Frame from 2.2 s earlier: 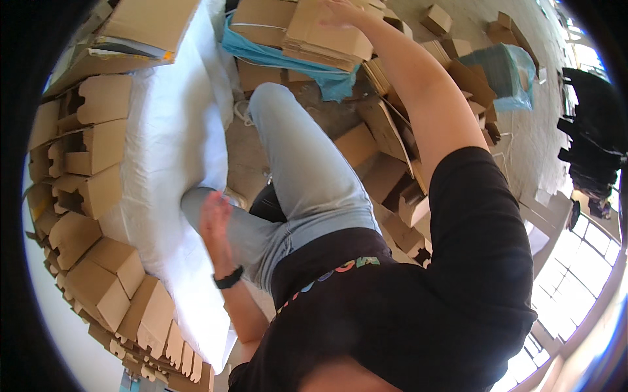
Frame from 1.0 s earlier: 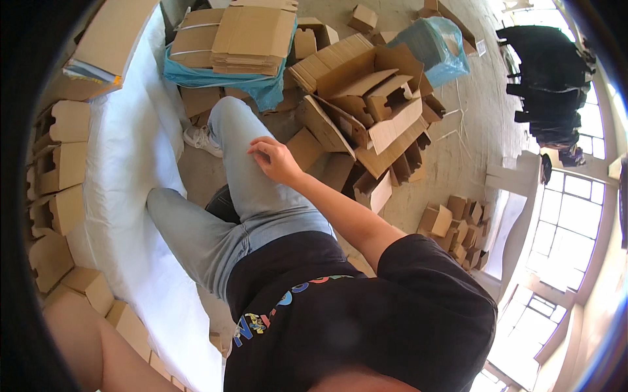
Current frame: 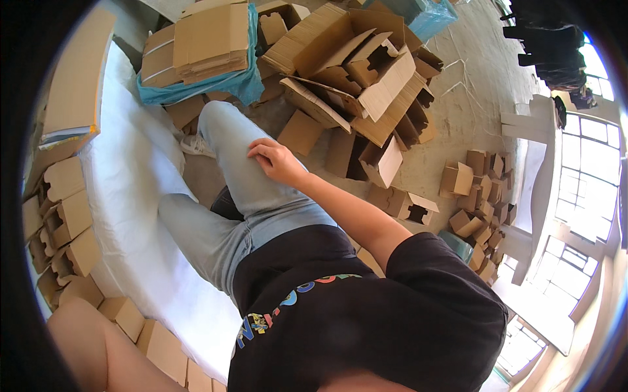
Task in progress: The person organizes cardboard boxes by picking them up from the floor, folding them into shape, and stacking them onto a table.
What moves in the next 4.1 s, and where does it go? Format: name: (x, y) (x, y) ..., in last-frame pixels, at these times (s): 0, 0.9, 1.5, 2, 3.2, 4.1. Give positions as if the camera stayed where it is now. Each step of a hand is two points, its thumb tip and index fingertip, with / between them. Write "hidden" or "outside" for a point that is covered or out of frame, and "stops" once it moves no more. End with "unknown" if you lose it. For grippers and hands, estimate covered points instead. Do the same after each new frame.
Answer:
brown cardboard box with tabbed flaps: (381, 162) (381, 162) (381, 162) (381, 162) (373, 163) (393, 169)
left hand: outside/(238, 359) (44, 277)/(49, 188) outside outside (123, 240)/(127, 236) (114, 193)/(119, 182)
right hand: (261, 156)/(255, 155) (309, 148)/(306, 143) (335, 182)/(333, 182) (337, 177)/(337, 173) (365, 188)/(365, 184) (367, 184)/(373, 178)

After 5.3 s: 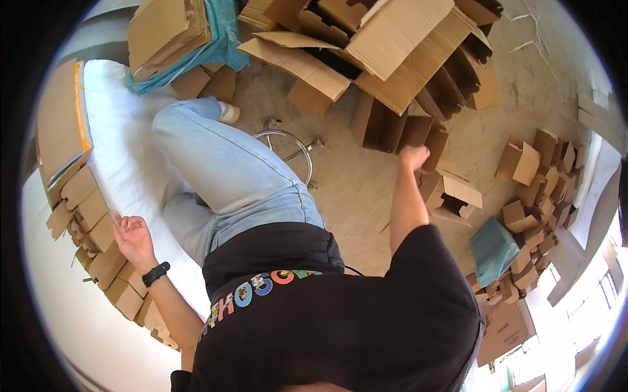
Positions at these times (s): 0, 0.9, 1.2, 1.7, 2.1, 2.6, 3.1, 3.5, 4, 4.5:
brown cardboard box with tabbed flaps: (424, 139) (162, 148) (133, 210) (146, 233) (155, 244) (164, 222) (167, 222) (150, 227) (148, 227) (165, 205)
left hand: (113, 221)/(117, 209) (172, 228)/(127, 194) (154, 252)/(146, 240) (152, 256)/(158, 243) (173, 266)/(174, 252) (166, 286)/(158, 275) (163, 278)/(154, 276) (161, 271)/(167, 262) (160, 265)/(151, 271) (147, 278)/(148, 268)
right hand: (412, 149)/(418, 147) (167, 205)/(153, 218) (96, 227)/(82, 232) (136, 221)/(124, 206) (144, 237)/(125, 214) (139, 243)/(113, 227) (133, 228)/(115, 215) (124, 222)/(127, 203) (145, 228)/(117, 231) (116, 220)/(117, 217)

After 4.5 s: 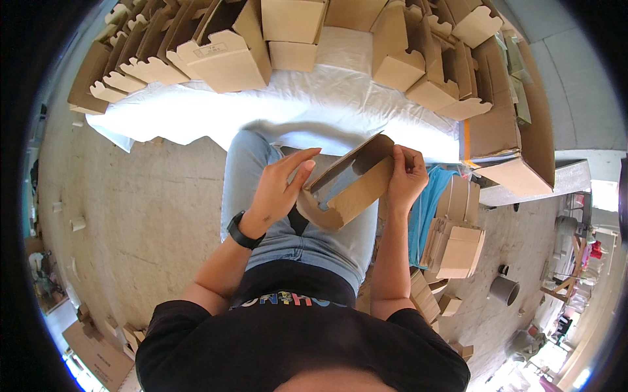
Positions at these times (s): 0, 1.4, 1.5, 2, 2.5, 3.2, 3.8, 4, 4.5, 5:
brown cardboard box with tabbed flaps: (348, 183) (344, 172) (350, 167) (360, 76) (370, 68) (365, 56) (344, 43) (350, 43) (377, 53) (369, 48)
left hand: (314, 163)/(317, 154) (309, 166)/(307, 150) (313, 162)/(311, 142) (325, 91)/(320, 78) (350, 51)/(329, 32) (344, 107)/(346, 80) (342, 77)/(318, 49) (346, 78)/(321, 47) (366, 115)/(359, 75) (350, 99)/(341, 57)
right hand: (397, 149)/(397, 149) (377, 178)/(372, 172) (387, 173)/(379, 169) (391, 74)/(385, 71) (393, 69)/(405, 55) (405, 75)/(415, 57) (388, 108)/(392, 106) (412, 109)/(403, 126) (409, 96)/(416, 81) (391, 96)/(405, 76)

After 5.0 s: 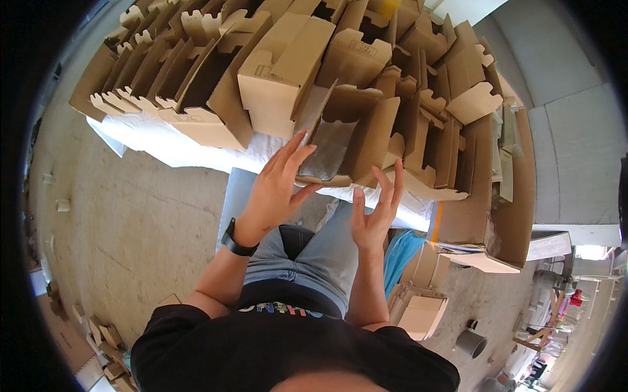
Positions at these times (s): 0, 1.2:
left hand: (315, 187)/(312, 146) (300, 152)/(304, 132)

